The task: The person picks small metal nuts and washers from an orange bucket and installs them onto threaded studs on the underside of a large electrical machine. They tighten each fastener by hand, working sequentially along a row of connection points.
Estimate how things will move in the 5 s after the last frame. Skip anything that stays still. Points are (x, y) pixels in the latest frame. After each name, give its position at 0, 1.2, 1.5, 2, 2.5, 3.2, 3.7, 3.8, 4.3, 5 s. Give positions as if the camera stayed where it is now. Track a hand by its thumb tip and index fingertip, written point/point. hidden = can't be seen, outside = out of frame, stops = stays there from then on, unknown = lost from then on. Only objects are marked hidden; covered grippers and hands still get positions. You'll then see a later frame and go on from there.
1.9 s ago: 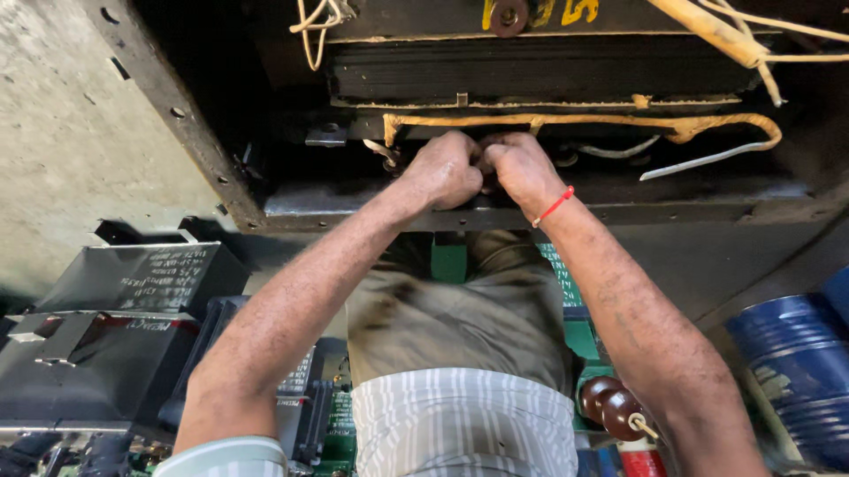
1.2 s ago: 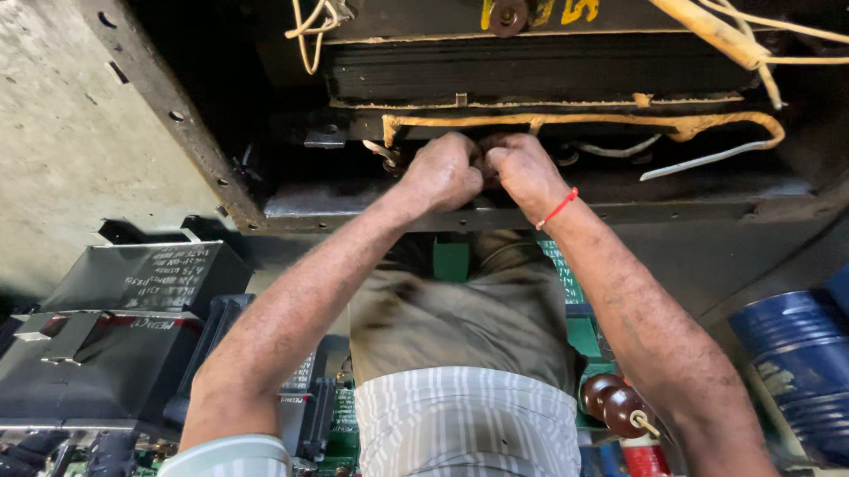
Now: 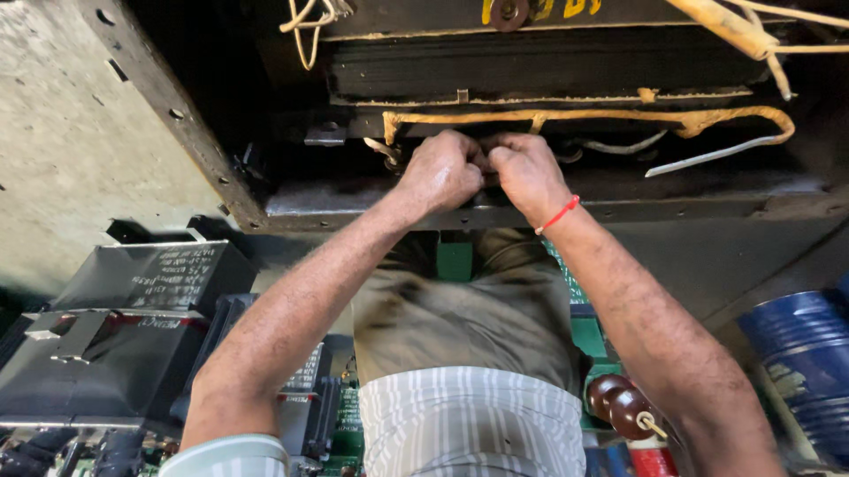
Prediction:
brass hex nut: hidden hidden hidden hidden hidden hidden (466, 220) (461, 225) (426, 245) (388, 249)
left hand: (477, 174)/(478, 165) (470, 173)/(479, 164) (467, 171)/(478, 160) (468, 176)/(484, 158) (469, 178)/(482, 157) (463, 183)/(468, 159) (465, 229)/(476, 202) (456, 229)/(470, 208) (421, 239)/(440, 229) (380, 243)/(400, 239)
right hand: (495, 157)/(477, 160) (487, 154)/(479, 156) (486, 155)/(477, 162) (488, 156)/(478, 158) (495, 154)/(490, 147) (489, 168)/(476, 152) (505, 215)/(495, 188) (502, 213)/(488, 185) unknown

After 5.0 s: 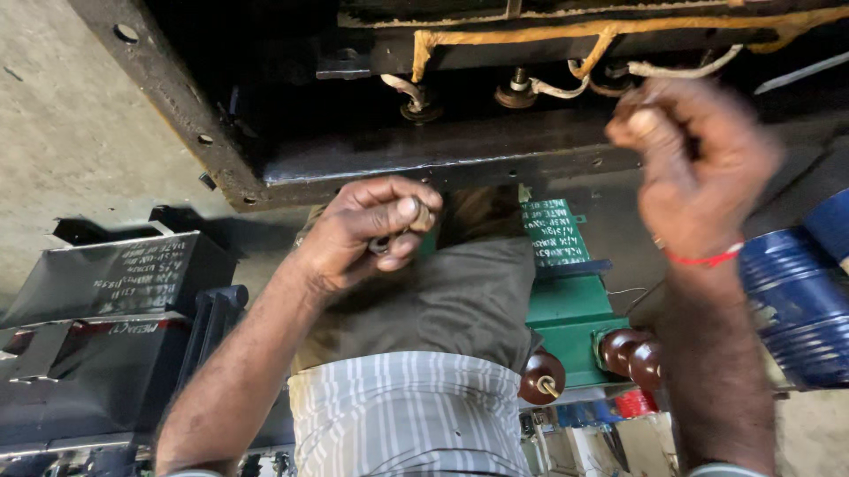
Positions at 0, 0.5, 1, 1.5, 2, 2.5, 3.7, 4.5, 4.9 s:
handful of brass nuts and washers: (381, 244) (403, 209) hidden hidden hidden hidden hidden hidden hidden
brass hex nut: (421, 216) (425, 176) (443, 184) (446, 179) (433, 166) hidden hidden hidden hidden
left hand: (412, 208)/(433, 203) (419, 157)/(441, 162) (434, 166)/(453, 156) (438, 162)/(456, 150) (428, 161)/(433, 152) (482, 180)/(485, 162) (491, 121)/(509, 108) (500, 124)/(496, 118) (510, 121)/(503, 114)
right hand: (658, 105)/(657, 84) (560, 136)/(559, 125) (523, 134)/(520, 85) (482, 125)/(514, 82) (468, 121)/(506, 91) (503, 204)/(524, 161) (532, 135)/(538, 86) (505, 122)/(523, 106) (519, 112)/(528, 99)

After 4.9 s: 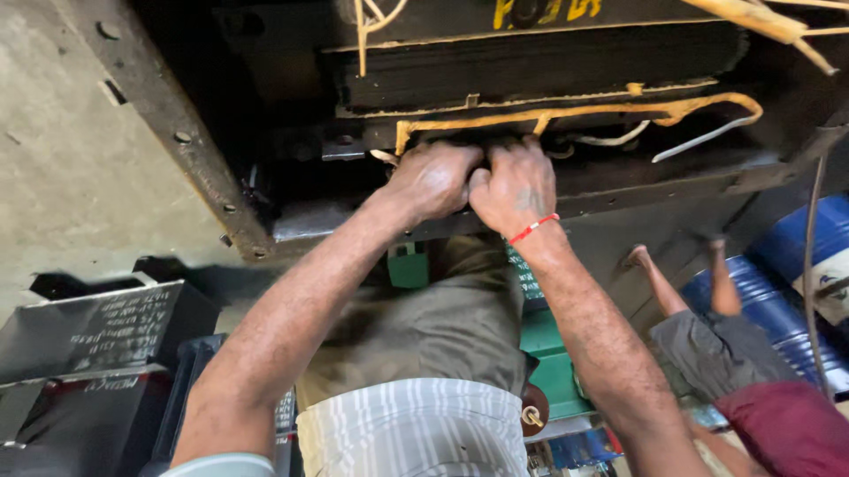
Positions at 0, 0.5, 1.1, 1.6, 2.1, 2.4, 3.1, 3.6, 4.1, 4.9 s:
left hand: (478, 178)/(471, 172) (472, 181)/(475, 169) (472, 181)/(474, 166) (465, 180)/(476, 162) (463, 189)/(469, 168) (465, 191)/(467, 163) (458, 180)/(463, 164) (461, 180)/(470, 169) (475, 180)/(470, 179) (480, 181)/(474, 177)
right hand: (484, 171)/(491, 159) (497, 166)/(502, 162) (495, 165)/(495, 154) (498, 158)/(497, 155) (498, 155)/(499, 160) (494, 158)/(493, 154) (501, 155)/(492, 159) (495, 153)/(490, 155) (489, 159)/(483, 161) (488, 165)/(478, 166)

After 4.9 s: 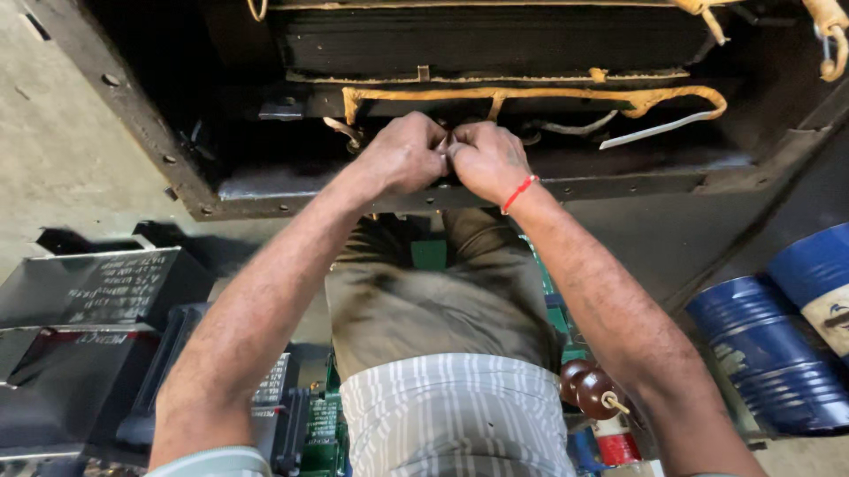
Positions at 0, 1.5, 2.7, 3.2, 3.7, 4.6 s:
left hand: (446, 162)/(442, 159) (438, 167)/(430, 169) (433, 173)/(432, 171) (428, 179)/(431, 184) (439, 171)/(437, 175) (441, 172)/(441, 171)

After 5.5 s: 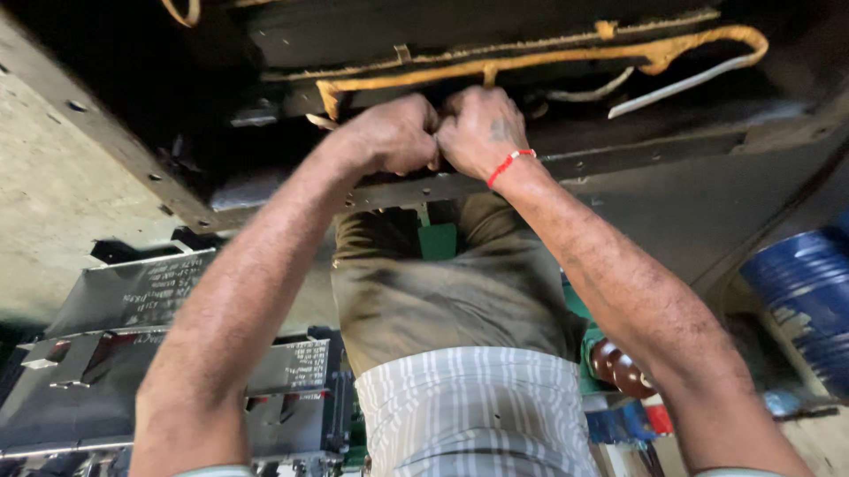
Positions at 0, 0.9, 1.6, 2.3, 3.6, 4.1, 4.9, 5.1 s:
handful of brass nuts and washers: hidden (424, 193) (421, 227) (457, 239) (434, 227) (409, 248) (415, 251) (434, 246)
flat metal washer: hidden (415, 211) (523, 233) (574, 138) (550, 136) (523, 101) (539, 92) (532, 92)
small spring washer: hidden (424, 232) (421, 261) hidden hidden hidden hidden hidden
left hand: (434, 159)/(434, 157) (374, 151)/(452, 121) (388, 208)/(444, 159) (461, 203)/(495, 197) (429, 206)/(461, 197) (407, 224)/(439, 215) (412, 229)/(444, 216) (426, 228)/(460, 213)
right hand: (452, 122)/(451, 120) (443, 241)/(449, 215) (520, 234)/(527, 213) (588, 168)/(631, 107) (564, 140)/(562, 122) (548, 132)/(533, 101) (558, 120)/(550, 84) (547, 119)/(541, 86)

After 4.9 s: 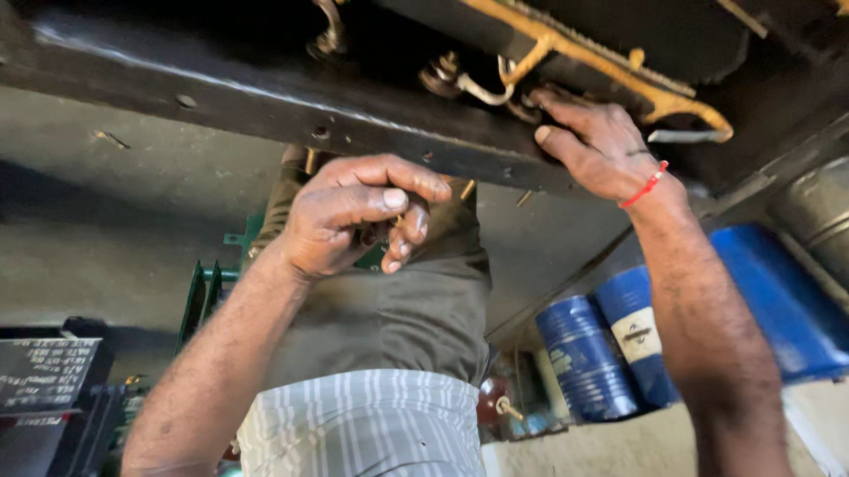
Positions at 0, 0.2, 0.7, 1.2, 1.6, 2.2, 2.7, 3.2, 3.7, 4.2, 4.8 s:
handful of brass nuts and washers: (385, 228) (415, 227) (431, 234) (396, 138) (388, 112) (444, 141) (446, 153) (443, 167) hidden hidden hidden
small spring washer: hidden hidden hidden (364, 172) (372, 166) (420, 197) (435, 215) (463, 233) hidden hidden hidden
left hand: (393, 197)/(433, 193) (416, 200)/(456, 195) (448, 198)/(491, 195) (366, 105)/(435, 105) (338, 48)/(449, 36) (361, 60)/(497, 61) (365, 70)/(506, 83) (369, 84)/(507, 106) (489, 126)/(490, 121) (505, 137)/(521, 89) (501, 139)/(498, 82)
right hand: (544, 134)/(539, 99) (538, 130)/(535, 95) (548, 133)/(538, 102) (562, 126)/(549, 101) (581, 139)/(575, 111) (417, 208)/(443, 190) (422, 219)/(455, 219) (453, 235)/(480, 223) (577, 164)/(580, 148) (530, 145)/(542, 96) (501, 154)/(519, 104)

